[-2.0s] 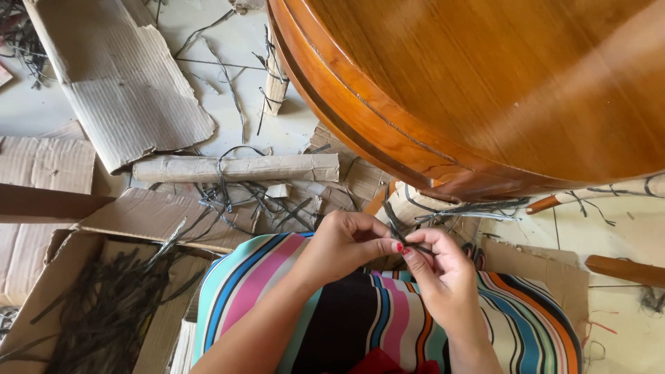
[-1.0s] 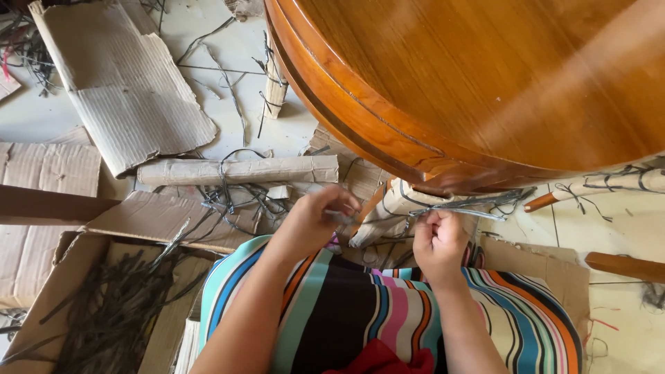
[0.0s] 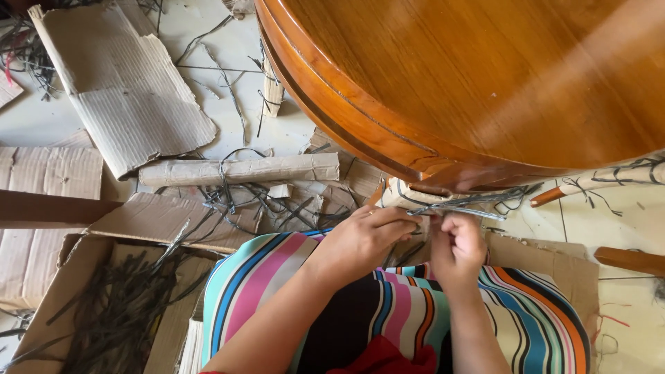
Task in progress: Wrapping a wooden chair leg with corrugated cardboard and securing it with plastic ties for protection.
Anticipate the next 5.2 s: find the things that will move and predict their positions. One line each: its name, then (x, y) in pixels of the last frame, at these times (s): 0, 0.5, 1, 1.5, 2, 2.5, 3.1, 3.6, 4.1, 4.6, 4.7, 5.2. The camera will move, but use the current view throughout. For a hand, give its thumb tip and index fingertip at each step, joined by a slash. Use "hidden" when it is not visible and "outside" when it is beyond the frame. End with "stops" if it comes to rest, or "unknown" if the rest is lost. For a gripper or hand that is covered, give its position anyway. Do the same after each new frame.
left hand: (419, 239)/(417, 229) (413, 233)/(422, 227) (417, 228)/(423, 230) (410, 223)/(423, 226) (397, 221)/(409, 216) (389, 229)/(404, 210) (402, 228)/(403, 198) (403, 227)/(394, 195) (393, 224)/(399, 201) (363, 211)/(358, 193) (354, 220)/(348, 203) (372, 298)/(371, 293)
right hand: (437, 220)/(440, 232) (407, 254)/(404, 246) (425, 229)/(426, 219) (428, 235)/(424, 217) (413, 238)/(416, 224) (424, 235)/(411, 227) (413, 227)/(409, 222) (412, 229)/(409, 221) (414, 230)/(414, 226) (445, 218)/(447, 211) (448, 227)/(450, 216) (409, 237)/(408, 230)

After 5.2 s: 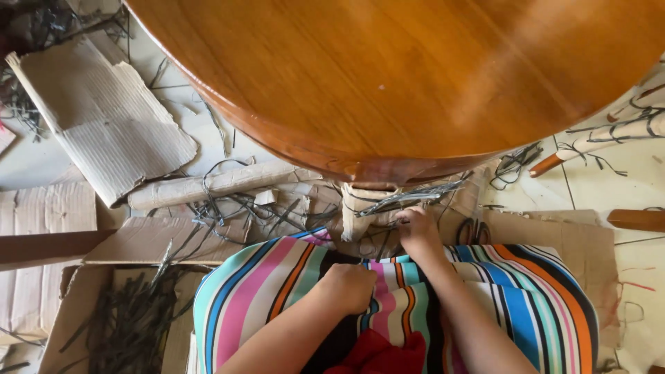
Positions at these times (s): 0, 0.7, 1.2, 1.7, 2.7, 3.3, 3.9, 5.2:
black plastic tie: (400, 220) (449, 202) (440, 217) (378, 212) (361, 237) (352, 233) (348, 230) (341, 222)
left hand: (364, 293)/(365, 288) (320, 210)/(321, 200) (343, 185)/(347, 156) (341, 199)/(347, 195) (352, 243)/(366, 243) (348, 237)/(356, 241) (344, 227)/(348, 228) (324, 196)/(328, 202)
right hand: (400, 226)/(399, 219) (446, 201)/(447, 196) (444, 197)/(448, 189) (388, 214)/(387, 226) (352, 257)/(352, 250) (355, 244)/(355, 236) (358, 243)/(346, 232) (347, 251)/(352, 249)

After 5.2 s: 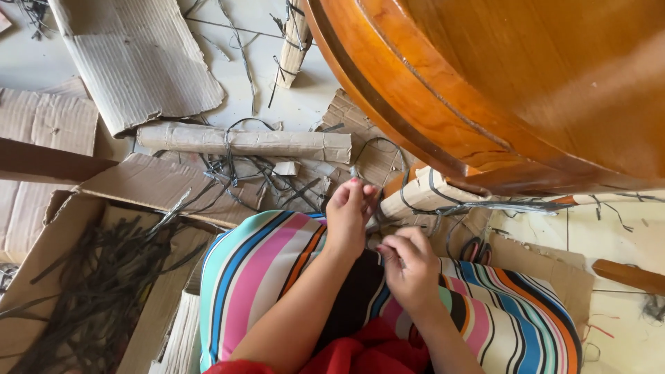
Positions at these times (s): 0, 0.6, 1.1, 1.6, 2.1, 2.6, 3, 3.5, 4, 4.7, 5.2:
black plastic tie: (374, 212) (379, 210) (380, 218) (381, 218) (391, 214) (408, 199) (416, 196) stops
left hand: (357, 181)/(361, 188) (365, 167)/(360, 182) (370, 215)/(374, 213) (380, 216)/(379, 216) (394, 210)/(393, 212) (400, 200)/(405, 201) (406, 199)/(408, 198) (410, 204)/(409, 202) (411, 208)/(409, 198) (412, 200)/(406, 189) (412, 209)/(404, 194)
right hand: (382, 243)/(384, 242) (399, 245)/(401, 247) (380, 253)/(383, 258) (358, 244)/(357, 246) (378, 241)/(377, 243) (435, 228)/(431, 229) (437, 200)/(439, 210) (392, 230)/(392, 229) (417, 208)/(421, 206) (416, 205)/(419, 197) (418, 208)/(419, 200)

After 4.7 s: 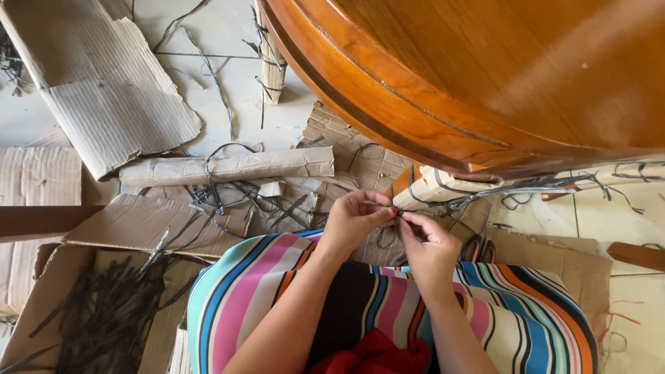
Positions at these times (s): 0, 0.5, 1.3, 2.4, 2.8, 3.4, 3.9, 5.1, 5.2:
black plastic tie: hidden hidden hidden hidden hidden (437, 221) (427, 248) (400, 219) (403, 220)
left hand: (395, 214)/(389, 203) (395, 224)/(387, 209) (395, 218)/(395, 215) (372, 272)/(372, 261) (369, 281)/(377, 269) (368, 276)/(376, 263) (363, 272)/(372, 259) (368, 224)/(368, 218) (370, 231)/(372, 227)
right hand: (400, 219)/(402, 210) (403, 221)/(403, 214) (405, 222)/(417, 212) (427, 255)/(425, 245) (416, 230)/(423, 222) (430, 217)/(437, 216) (435, 243)/(432, 238) (418, 211)/(416, 216) (412, 217)/(411, 214)

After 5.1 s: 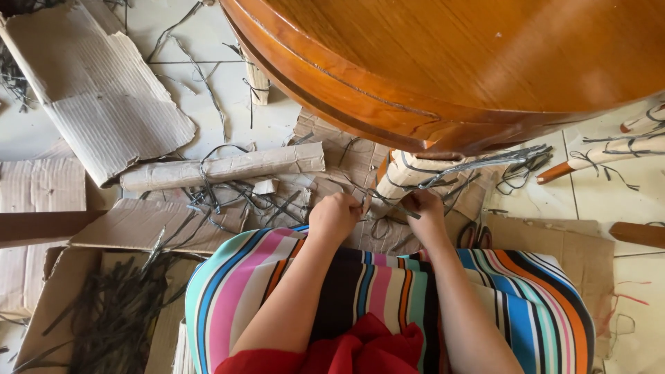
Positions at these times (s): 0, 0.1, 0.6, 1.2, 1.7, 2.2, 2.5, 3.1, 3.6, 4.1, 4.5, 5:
black plastic tie: (393, 208) (394, 209) (386, 220) (380, 218) (375, 215) (377, 219) (372, 220) (369, 219) (379, 217) (378, 221) (377, 222) (371, 226)
left hand: (360, 214)/(360, 209) (363, 221)/(364, 217) (382, 229)/(384, 231) (377, 226)/(374, 230) (371, 212)/(368, 208) (383, 228)/(383, 231) (356, 208)/(363, 209) (345, 189)/(356, 190) (373, 206)/(371, 210) (378, 213)/(378, 216) (373, 209)/(371, 205) (379, 214)/(377, 217)
right hand: (410, 200)/(409, 205) (404, 205)/(403, 202) (379, 242)/(376, 237) (377, 228)/(383, 218) (378, 227)/(370, 222) (383, 229)/(379, 227) (385, 228)/(379, 223) (369, 240)/(369, 245) (396, 225)/(395, 232) (371, 242)/(372, 251) (362, 243)/(364, 250) (349, 246)/(353, 248)

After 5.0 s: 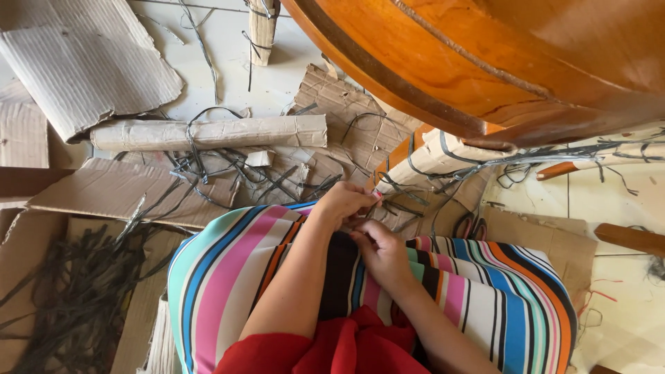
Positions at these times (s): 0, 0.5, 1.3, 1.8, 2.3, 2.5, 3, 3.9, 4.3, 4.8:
black plastic tie: (372, 209) (379, 198) (377, 195) (377, 195) (378, 194) (379, 195) (379, 196) (379, 200) stops
left hand: (380, 197)/(376, 199) (379, 197)/(374, 201) (375, 197)/(369, 196) (377, 201)/(371, 198) (375, 199)/(372, 197) (371, 199)/(374, 191) (372, 201)/(375, 200) (369, 188)/(369, 185) (362, 186)/(362, 183) (340, 244)/(337, 237)
right hand: (350, 229)/(353, 232) (385, 204)/(378, 204) (375, 203)/(380, 195) (379, 200)/(384, 194) (380, 197)/(392, 197) (378, 199)/(390, 199) (381, 200)/(391, 197) (390, 221)/(387, 221) (412, 235)/(411, 235) (436, 263)/(426, 265)

